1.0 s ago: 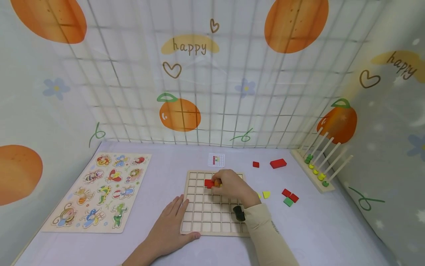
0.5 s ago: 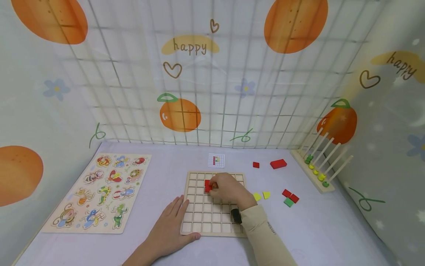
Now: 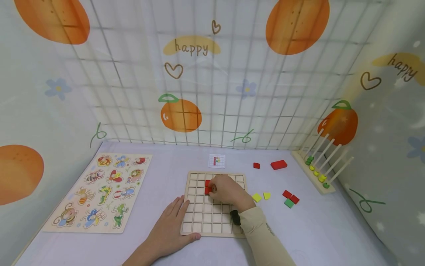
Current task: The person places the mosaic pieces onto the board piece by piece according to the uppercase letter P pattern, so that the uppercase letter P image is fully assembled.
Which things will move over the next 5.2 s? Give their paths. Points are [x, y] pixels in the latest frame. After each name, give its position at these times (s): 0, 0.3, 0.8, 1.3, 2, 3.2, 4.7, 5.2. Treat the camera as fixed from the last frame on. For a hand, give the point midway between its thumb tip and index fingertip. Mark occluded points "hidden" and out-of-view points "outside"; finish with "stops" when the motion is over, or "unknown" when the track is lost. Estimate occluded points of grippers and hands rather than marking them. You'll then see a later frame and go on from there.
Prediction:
red square mosaic tile: [295, 199] [295, 199] [295, 199] [295, 199] [295, 199] [295, 199] [293, 189] [277, 182]
right hand: [208, 192] [207, 192] [206, 192] [209, 187] [239, 177] [298, 202] [292, 192] [277, 186]

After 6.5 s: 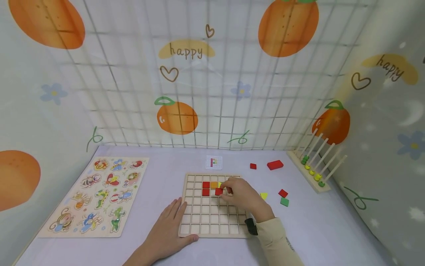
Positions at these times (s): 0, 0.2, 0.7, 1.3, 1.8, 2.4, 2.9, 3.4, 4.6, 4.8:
red square mosaic tile: [219, 191] [214, 193] [208, 198] [207, 200] stops
right hand: [219, 194] [214, 195] [208, 199] [207, 201] [205, 201] [205, 202] [204, 202] [204, 201] [267, 181] [279, 184]

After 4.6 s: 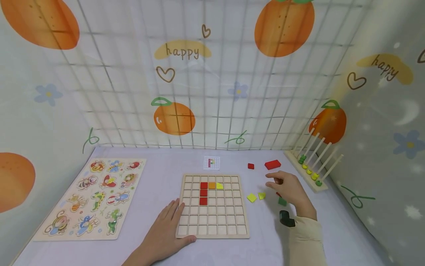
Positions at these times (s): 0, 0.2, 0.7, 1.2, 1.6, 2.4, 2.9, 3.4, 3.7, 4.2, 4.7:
red square mosaic tile: [278, 194] [278, 194] [278, 194] [280, 192] [280, 191] [275, 186] [262, 183] [245, 186] [234, 189] [214, 199] [204, 207]
right hand: [264, 181] [276, 183] [284, 194] [281, 195] [281, 194] [276, 189] [261, 186] [247, 189] [236, 193] [216, 201] [204, 208]

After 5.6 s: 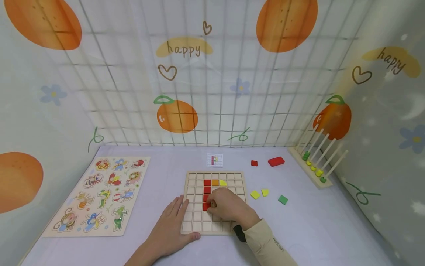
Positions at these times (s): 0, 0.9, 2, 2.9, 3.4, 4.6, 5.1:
red square mosaic tile: [254, 163] [254, 163] [254, 164] [251, 165] [247, 175] [210, 203] [207, 212]
right hand: [206, 208] [212, 195] [253, 164] [250, 167] [245, 179] [209, 204] [207, 217]

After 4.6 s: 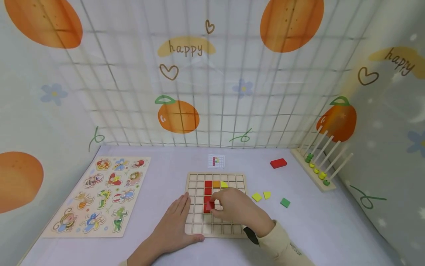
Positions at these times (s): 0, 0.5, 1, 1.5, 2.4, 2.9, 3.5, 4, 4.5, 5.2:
red square mosaic tile: [211, 205] [207, 215] [207, 218] stops
green square mosaic tile: [285, 202] [285, 202] [285, 202] [285, 202] [285, 202] [285, 202] [285, 202] [285, 202] [284, 202] [279, 191]
right hand: [210, 207] [208, 219] [210, 221] [209, 221] [206, 219] [235, 191] [282, 190] [284, 200] [282, 201] [279, 193]

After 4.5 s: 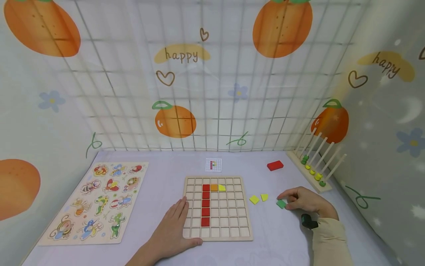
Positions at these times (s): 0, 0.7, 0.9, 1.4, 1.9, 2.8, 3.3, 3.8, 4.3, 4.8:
green square mosaic tile: [281, 203] [276, 193] [273, 190] [254, 188] [240, 190] [227, 192] [221, 195] [216, 199] [214, 201] [214, 202]
right hand: [279, 203] [276, 195] [274, 192] [255, 190] [240, 193] [227, 194] [221, 196] [217, 200] [214, 201] [214, 202]

